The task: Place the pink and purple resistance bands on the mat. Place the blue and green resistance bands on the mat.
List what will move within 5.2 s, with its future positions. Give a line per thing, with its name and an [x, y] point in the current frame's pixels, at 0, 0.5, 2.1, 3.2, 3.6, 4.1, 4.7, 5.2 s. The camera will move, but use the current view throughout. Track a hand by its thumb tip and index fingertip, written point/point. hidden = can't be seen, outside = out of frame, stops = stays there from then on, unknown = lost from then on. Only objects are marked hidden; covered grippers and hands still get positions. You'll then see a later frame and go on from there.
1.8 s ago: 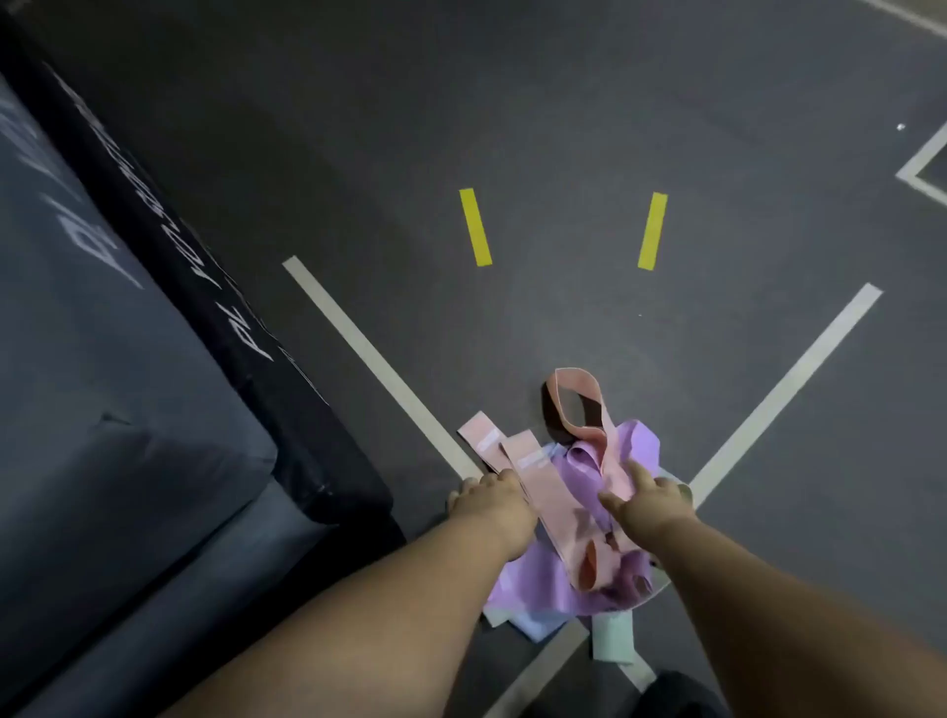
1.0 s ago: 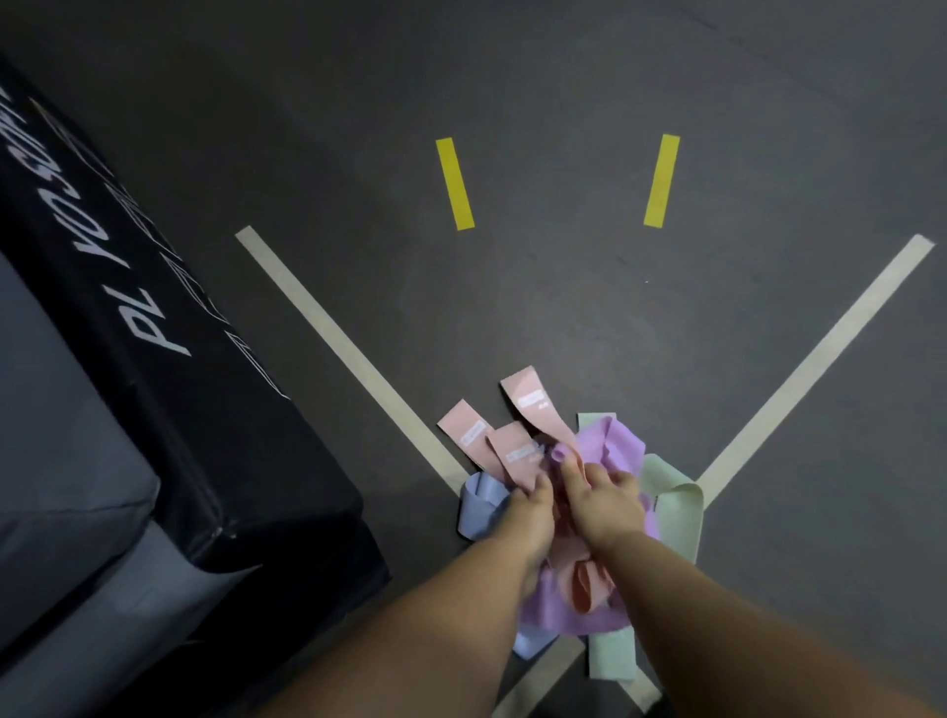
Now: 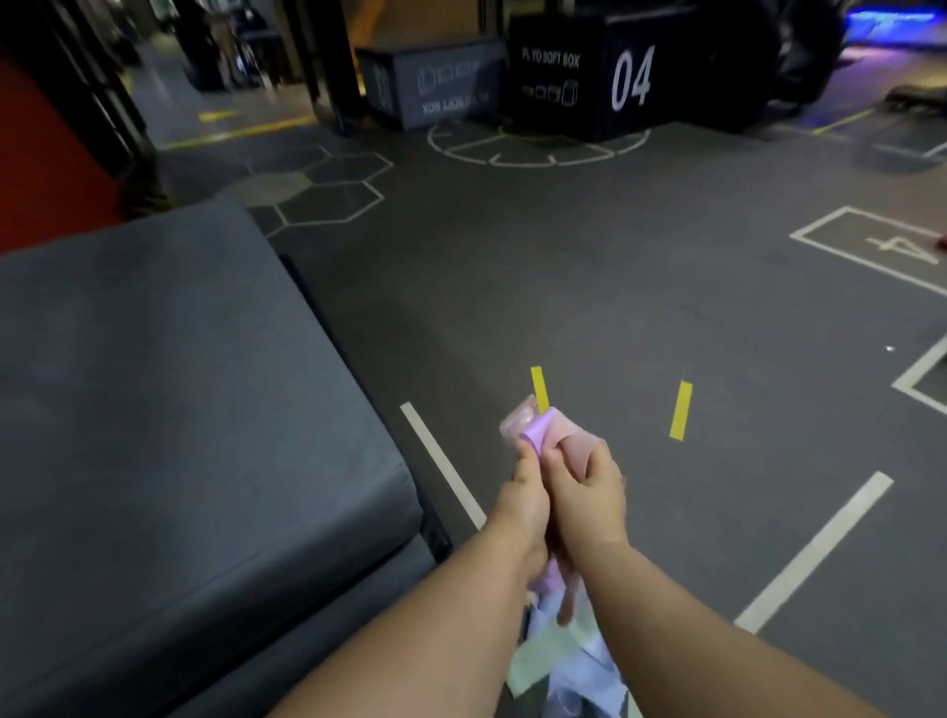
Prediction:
bunch of pink and purple resistance bands: [553, 466] [413, 338] [74, 488] [51, 480] stops
bunch of blue and green resistance bands: [570, 659] [570, 659] [570, 659] [570, 659] [570, 659] [604, 638] [593, 645] [578, 619]
green resistance band: hidden hidden hidden [647, 679] [647, 679] [646, 670] [634, 664] [599, 608]
left hand: [528, 431]/[580, 467] [280, 261]/[363, 296] outside [554, 559]/[545, 570] [560, 565]/[541, 572] [555, 596]/[535, 602] [560, 600]/[533, 595] [567, 589]/[567, 600]
right hand: [549, 452]/[560, 465] [316, 272]/[345, 288] outside [671, 540]/[690, 555] [668, 611]/[683, 602] [660, 624]/[679, 625] [628, 603]/[648, 621] [590, 599]/[590, 614]

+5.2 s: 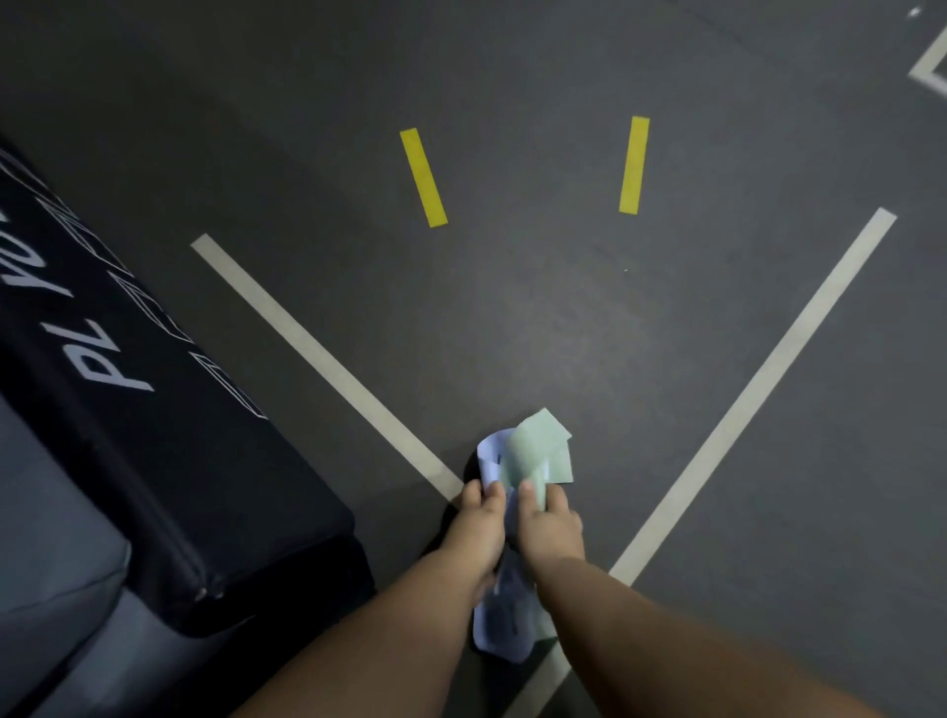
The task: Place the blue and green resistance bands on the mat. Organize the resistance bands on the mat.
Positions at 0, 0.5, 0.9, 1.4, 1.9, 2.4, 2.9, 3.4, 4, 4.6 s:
bunch of blue and green resistance bands: [515, 511] [482, 432] [338, 487] hidden hidden hidden hidden hidden hidden hidden
green resistance band: [542, 481] [508, 408] [419, 408] hidden hidden hidden hidden hidden hidden hidden
left hand: [495, 477]/[498, 484] [452, 432]/[459, 427] [282, 477]/[337, 448] unknown
right hand: [529, 482]/[530, 491] [507, 426]/[506, 438] [398, 455]/[416, 469] unknown

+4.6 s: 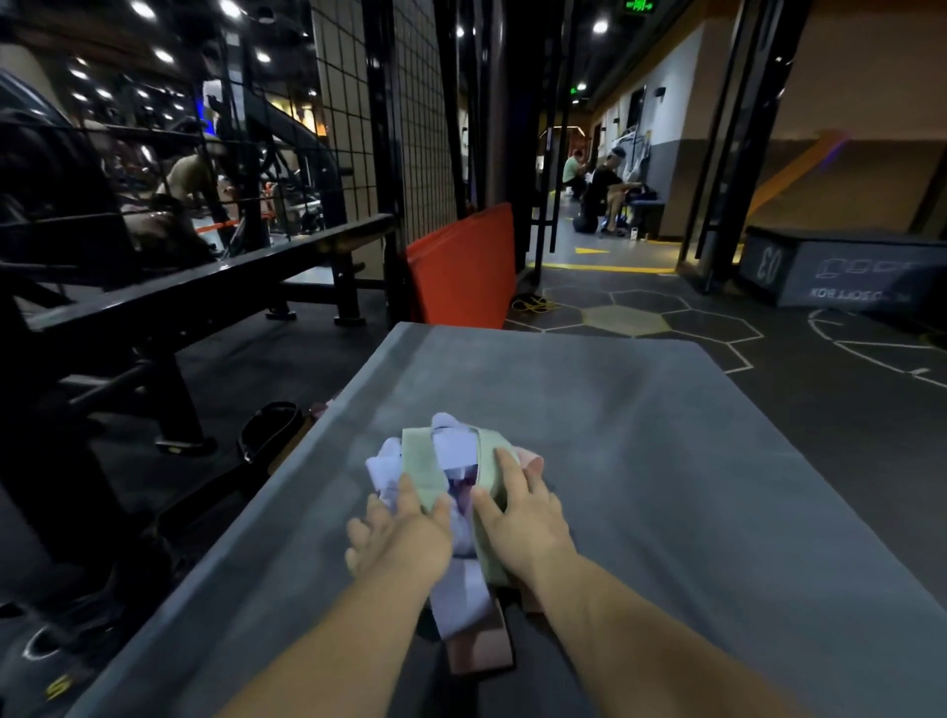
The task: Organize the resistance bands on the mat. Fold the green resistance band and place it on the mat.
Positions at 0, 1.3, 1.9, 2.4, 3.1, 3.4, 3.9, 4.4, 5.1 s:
bunch of pink and purple resistance bands: [463, 496] [485, 516] stops
bunch of blue and green resistance bands: [444, 474] [446, 484] [449, 502] stops
green resistance band: [493, 489] [508, 506] [546, 530] [622, 608] outside outside outside outside outside
blue resistance band: [459, 585] hidden [456, 562] stops
left hand: [435, 486]/[398, 470] [496, 529]/[482, 540] [554, 561]/[554, 593] [634, 669]/[615, 696] outside/[690, 637] [741, 712]/[705, 655] outside/[650, 711] outside/[552, 696] [502, 710]/[517, 710]
right hand: [476, 485]/[499, 444] [542, 574]/[525, 575] [563, 540]/[550, 598] [666, 676]/[673, 680] outside outside outside outside outside

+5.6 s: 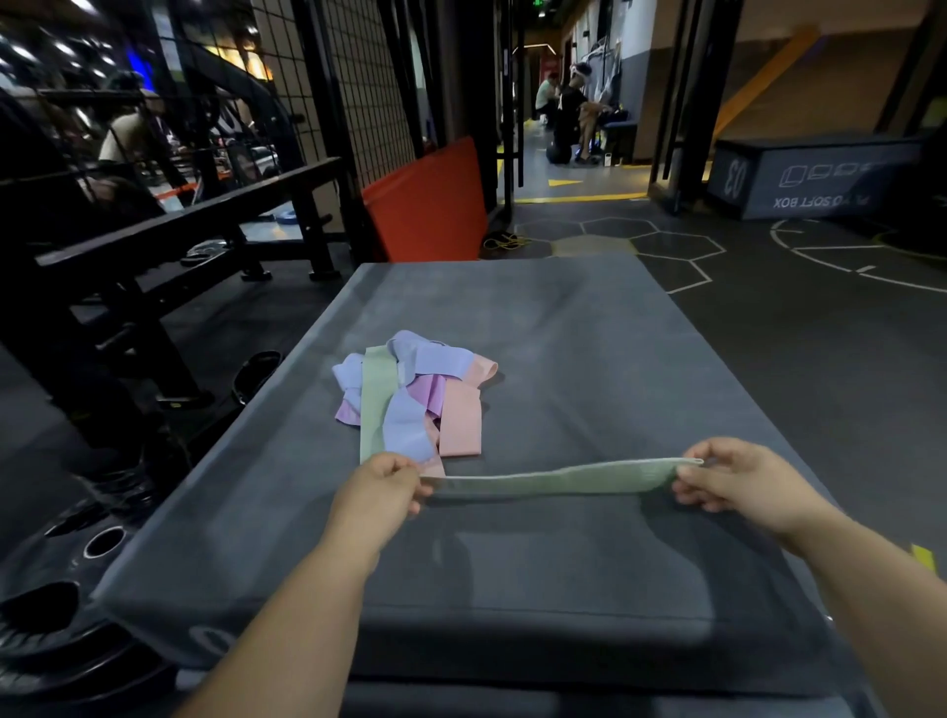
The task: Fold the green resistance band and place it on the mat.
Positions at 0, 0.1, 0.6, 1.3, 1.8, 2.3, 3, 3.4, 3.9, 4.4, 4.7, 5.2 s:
green resistance band: [559, 481] [550, 487] [534, 512] [545, 512] [660, 505] [584, 504] [610, 511] [612, 511] [611, 511] [607, 478] [609, 498] [609, 486]
left hand: [409, 476]/[424, 476] [407, 461]/[416, 470] [412, 503]/[403, 492] [439, 502]/[424, 490] [550, 520]/[530, 510] [556, 535]/[536, 458] [550, 525]/[548, 481] [566, 510]/[552, 508] [551, 508]/[531, 459] [553, 492]/[553, 489] [562, 525]/[566, 513] [582, 527]/[573, 517]
right hand: [679, 475]/[682, 472] [673, 479]/[674, 469] [654, 516]/[670, 499] [643, 509]/[649, 502] [536, 482]/[528, 478] [627, 495]/[621, 465] [674, 509]/[664, 480] [686, 513]/[673, 503] [684, 515]/[656, 503] [661, 475]/[653, 468] [636, 477]/[650, 466] [636, 462]/[632, 438]

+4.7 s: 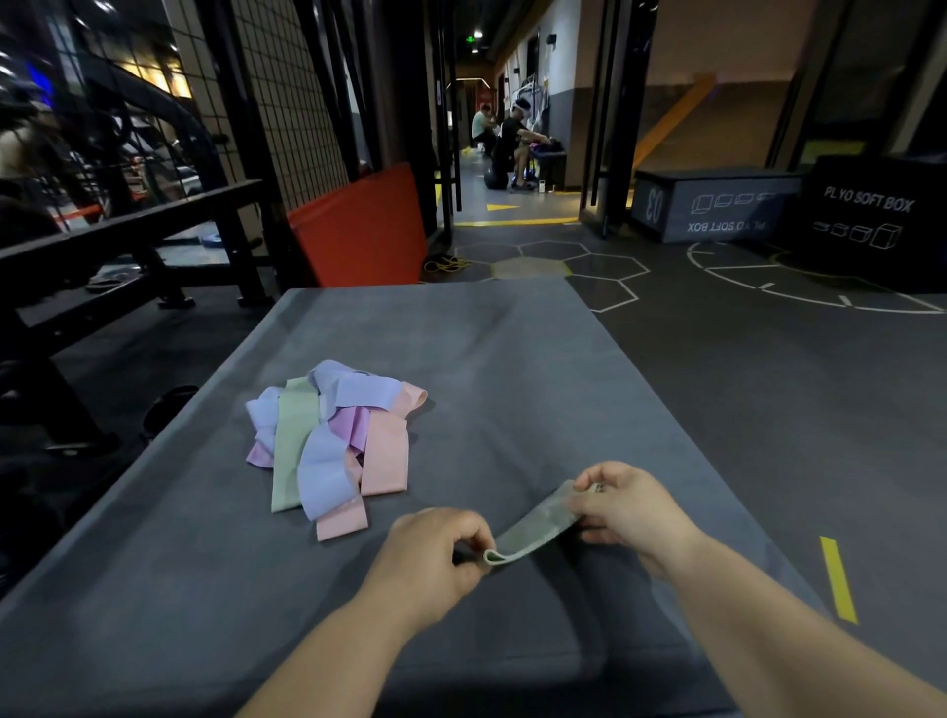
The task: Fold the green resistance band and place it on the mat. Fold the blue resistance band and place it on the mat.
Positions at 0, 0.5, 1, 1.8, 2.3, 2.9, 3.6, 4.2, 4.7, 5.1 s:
green resistance band: [536, 527] [535, 515] [531, 503] [501, 465] [495, 463] [497, 471] [494, 475] [494, 473] [496, 463] [496, 463]
left hand: [488, 561]/[492, 548] [509, 561]/[499, 551] [505, 549]/[510, 543] [495, 487]/[478, 485] [490, 479]/[472, 473] [493, 509]/[494, 492] [497, 511]/[482, 486] [499, 517]/[484, 502] [429, 459]/[425, 453] [295, 483]/[296, 503]
right hand: [562, 502]/[574, 490] [561, 486]/[556, 462] [551, 462]/[546, 436] [512, 430]/[491, 418] [506, 431]/[491, 417] [482, 435]/[481, 414] [480, 436]/[475, 411] [473, 441]/[475, 410] [475, 420]/[470, 401] [317, 476]/[339, 496]

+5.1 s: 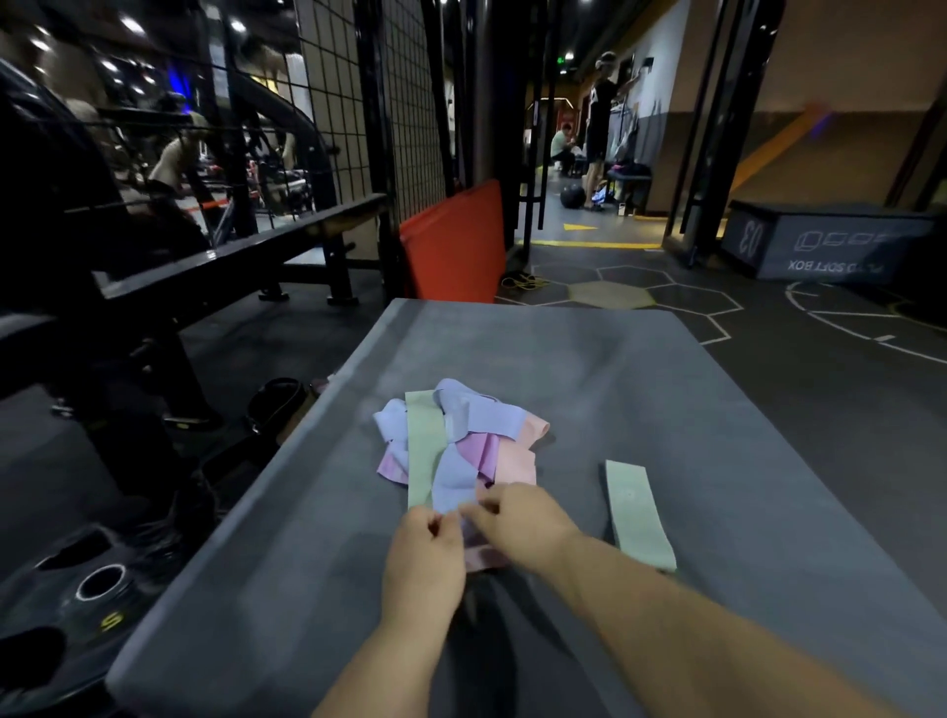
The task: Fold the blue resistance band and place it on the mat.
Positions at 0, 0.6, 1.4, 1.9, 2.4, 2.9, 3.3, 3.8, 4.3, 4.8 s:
blue resistance band: [454, 481] [454, 508] [505, 566] [534, 581] [582, 588] [623, 635] [644, 653] [639, 658] [638, 652] [663, 641]
left hand: [445, 510]/[449, 531] [436, 509]/[469, 527] [474, 525]/[479, 515] [480, 522]/[490, 520] [483, 526]/[482, 519] [492, 582]/[496, 580] [512, 612]/[500, 594] [531, 631]/[577, 596] [570, 688]/[558, 575] [554, 659]/[564, 623]
right hand: [464, 505]/[485, 529] [461, 520]/[480, 577] [544, 632]/[556, 589] [611, 647]/[568, 612] [706, 659]/[695, 655] [803, 674]/[735, 625] [794, 653]/[745, 607] [755, 659]/[714, 627] [743, 692]/[708, 644] [782, 629]/[817, 666]

